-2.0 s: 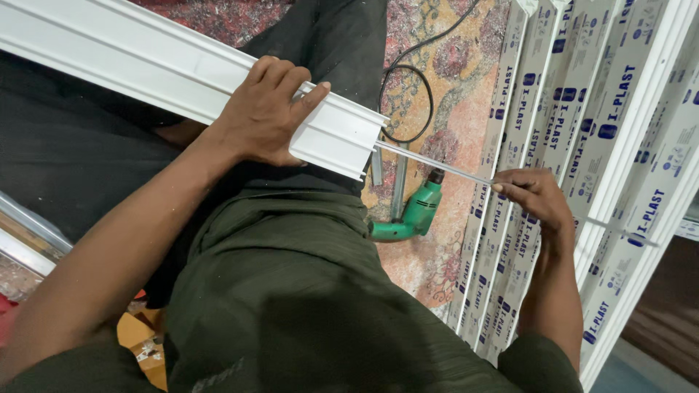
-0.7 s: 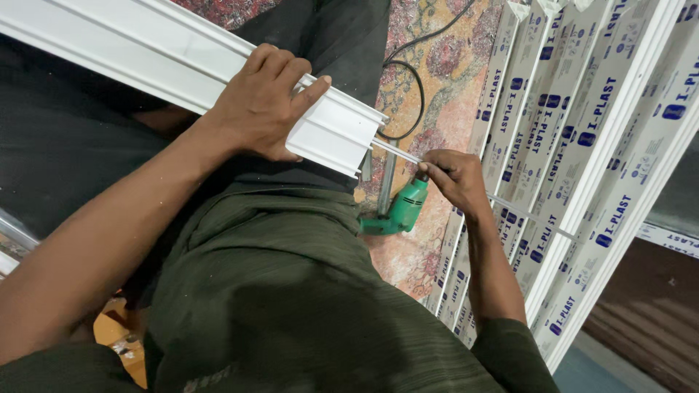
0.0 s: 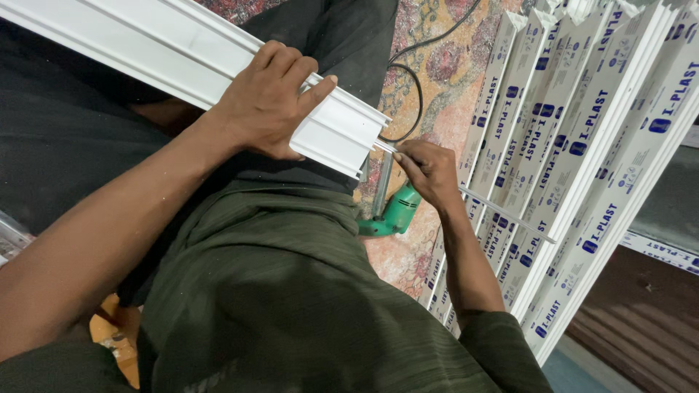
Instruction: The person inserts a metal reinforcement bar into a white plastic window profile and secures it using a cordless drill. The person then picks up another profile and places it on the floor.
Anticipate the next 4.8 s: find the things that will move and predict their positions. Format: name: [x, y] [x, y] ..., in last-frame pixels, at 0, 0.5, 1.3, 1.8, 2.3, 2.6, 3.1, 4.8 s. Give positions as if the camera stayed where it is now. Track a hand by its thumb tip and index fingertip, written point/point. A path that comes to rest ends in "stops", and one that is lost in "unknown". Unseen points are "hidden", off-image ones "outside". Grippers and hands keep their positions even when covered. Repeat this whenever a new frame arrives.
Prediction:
white plastic window profile: [131, 31] [126, 31] [119, 36] [118, 35] [140, 35] [153, 34] [120, 34] outside
thin silver metal rod: [464, 191] [448, 182] [443, 180] [446, 186] [447, 180] [400, 132] [360, 142] [360, 142]
left hand: [305, 153]/[328, 78] [299, 151]/[324, 78] [297, 153]/[321, 78] [295, 153]/[326, 79] [297, 140]/[325, 70] [301, 147]/[330, 76] [295, 147]/[327, 75] unknown
right hand: [396, 154]/[397, 148] [376, 145]/[378, 141] [372, 144]/[373, 138] [388, 150]/[388, 145] [462, 205]/[457, 208] [388, 167]/[385, 168] [411, 141]/[408, 137] outside

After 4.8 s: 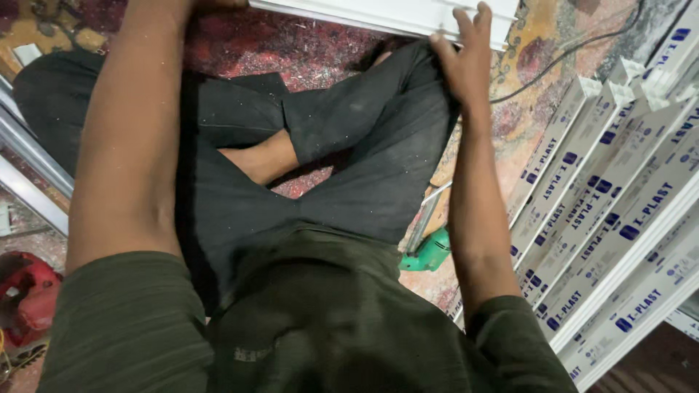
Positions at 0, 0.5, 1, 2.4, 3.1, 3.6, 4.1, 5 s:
white plastic window profile: [300, 5] outside outside outside stops
green electric drill: [433, 250] [433, 250] [433, 250] [433, 250] [445, 245] [452, 267] [569, 244] [445, 270]
right hand: [434, 34]/[456, 10] [401, 79]/[430, 48] [404, 79]/[433, 49] [439, 97]/[462, 73] [427, 257]/[414, 262] [445, 264]/[435, 261] [547, 262]/[544, 248] [458, 315]/[498, 264]

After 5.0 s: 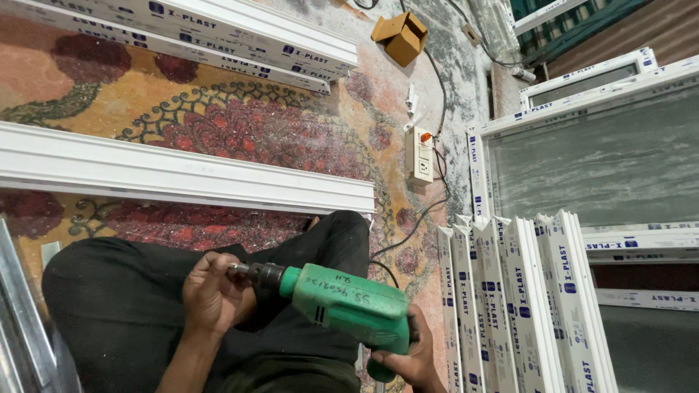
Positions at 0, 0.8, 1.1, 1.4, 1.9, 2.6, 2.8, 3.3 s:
green electric drill: [352, 309] [342, 283] [339, 232] [302, 199] [278, 178] [274, 177] [273, 177] [268, 176]
small metal screw: [228, 269] [258, 252] [267, 201] [249, 190] [237, 188] stops
left hand: [220, 260]/[224, 264] [256, 243]/[258, 249] [238, 260]/[234, 258] [246, 269]/[239, 267] stops
right hand: [377, 352]/[389, 306] [357, 325]/[358, 290] [359, 266]/[367, 234] [337, 226]/[344, 190] [328, 195]/[325, 155] [325, 195]/[320, 154] [325, 195]/[318, 155] [322, 197]/[314, 156]

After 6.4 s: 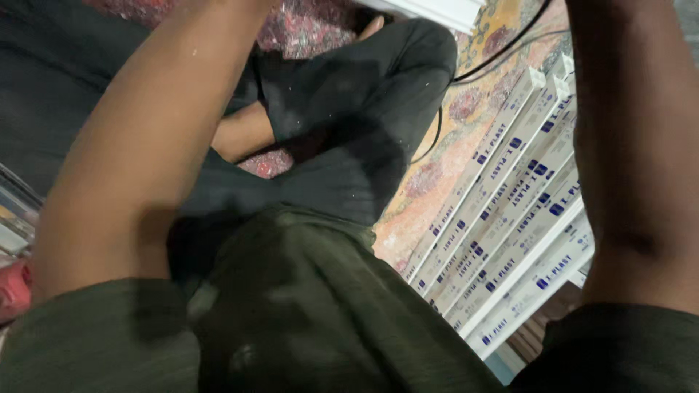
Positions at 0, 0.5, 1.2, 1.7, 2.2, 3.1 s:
green electric drill: hidden hidden [559, 149] [458, 248] [432, 215] [432, 215]

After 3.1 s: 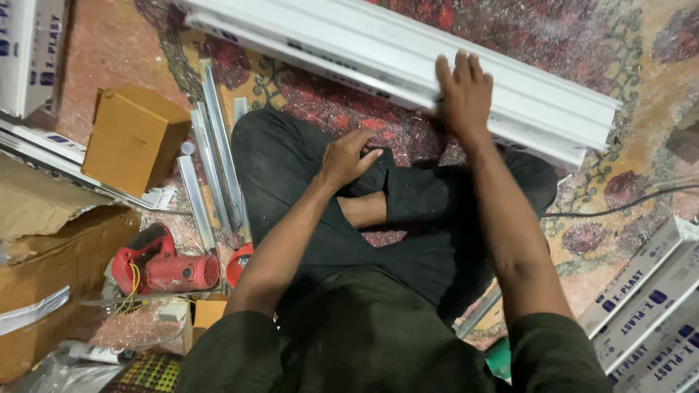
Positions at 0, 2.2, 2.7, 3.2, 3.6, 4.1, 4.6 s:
white plastic window profile: [393, 63] hidden hidden [448, 54] [419, 40] [419, 23] [416, 23]
left hand: [379, 153]/[373, 133] [397, 168]/[384, 147] [400, 169]/[385, 144] [396, 168]/[382, 144] [397, 162]/[382, 135] [398, 167]/[384, 144] [397, 166]/[385, 142]

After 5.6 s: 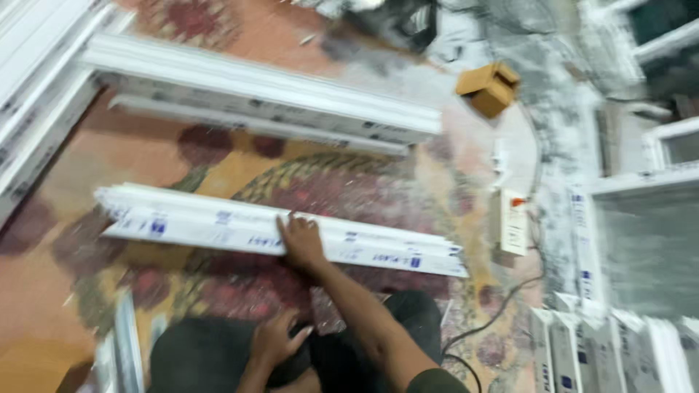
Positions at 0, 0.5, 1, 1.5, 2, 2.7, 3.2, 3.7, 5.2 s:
white plastic window profile: [278, 230] [301, 246] [310, 297] [331, 314] [322, 309] [326, 311] [332, 309] [316, 308] outside
left hand: [310, 328]/[300, 310] [313, 311]/[302, 297] [245, 343]/[258, 281] [200, 388]/[227, 341] outside/[208, 337] outside/[207, 342] outside/[216, 337] outside/[214, 352] outside
right hand: [286, 249]/[281, 216] [321, 255]/[309, 227] [357, 301]/[334, 268] [348, 316]/[351, 288] [354, 304]/[341, 301] [355, 304]/[340, 302] [360, 302]/[352, 293] [372, 279]/[340, 268] outside/[17, 205]

